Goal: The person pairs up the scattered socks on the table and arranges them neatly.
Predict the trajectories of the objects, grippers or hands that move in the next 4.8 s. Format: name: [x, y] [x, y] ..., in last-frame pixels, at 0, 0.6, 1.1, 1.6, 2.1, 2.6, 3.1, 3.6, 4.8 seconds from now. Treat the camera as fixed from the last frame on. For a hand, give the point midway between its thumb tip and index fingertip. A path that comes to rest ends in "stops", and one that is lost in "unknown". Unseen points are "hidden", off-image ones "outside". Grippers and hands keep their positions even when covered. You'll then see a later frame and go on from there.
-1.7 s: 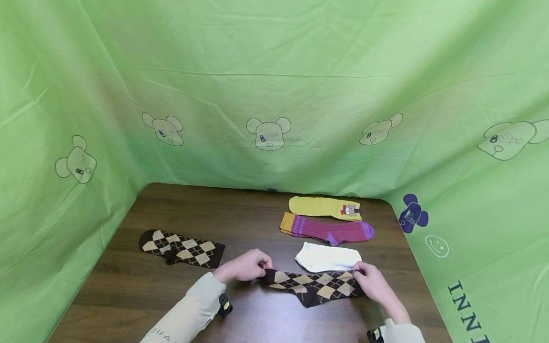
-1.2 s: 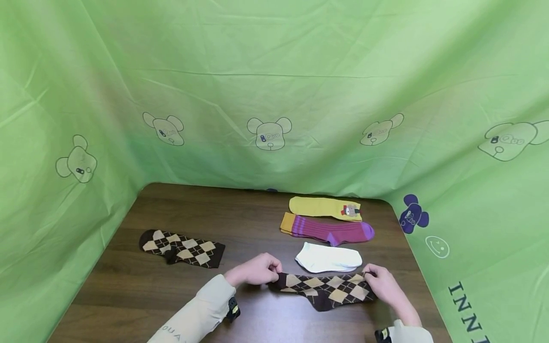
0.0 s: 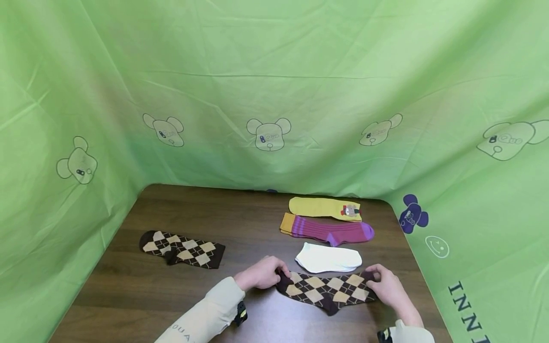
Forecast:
left hand: [288, 282] [288, 280] [288, 277] [285, 262] [278, 249] [269, 243] [253, 232] [232, 219] [178, 213]
right hand: [374, 279] [376, 282] [375, 277] [375, 263] [366, 249] [351, 243] [329, 237] [314, 229] [255, 228]

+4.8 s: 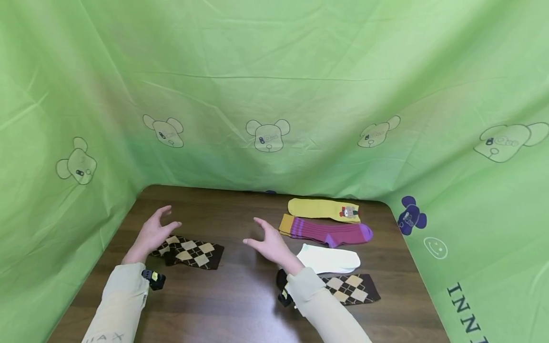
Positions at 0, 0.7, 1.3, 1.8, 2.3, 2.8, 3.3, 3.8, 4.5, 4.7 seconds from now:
brown argyle sock: [180, 251] [180, 251] [192, 253] [192, 254] [194, 252] [203, 243] [211, 236] [224, 228] [240, 224] [245, 223]
left hand: [177, 214] [154, 236] [163, 246] [167, 248] [169, 251] [178, 241] [188, 232] [198, 220] [210, 218] [215, 218]
right hand: [254, 229] [232, 246] [231, 252] [234, 257] [234, 252] [241, 241] [249, 236] [260, 227] [280, 220] [287, 217]

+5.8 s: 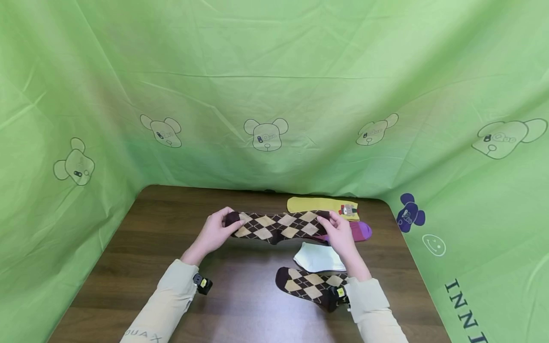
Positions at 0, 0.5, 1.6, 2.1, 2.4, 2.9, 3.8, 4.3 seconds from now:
brown argyle sock: [277, 226] [291, 229] [316, 251] [326, 264] [329, 277] [329, 287] stops
left hand: [245, 223] [258, 228] [281, 248] [293, 260] [298, 270] [297, 282] [290, 273] [285, 275]
right hand: [324, 218] [340, 221] [366, 241] [372, 258] [375, 270] [372, 279] [369, 285] [369, 286]

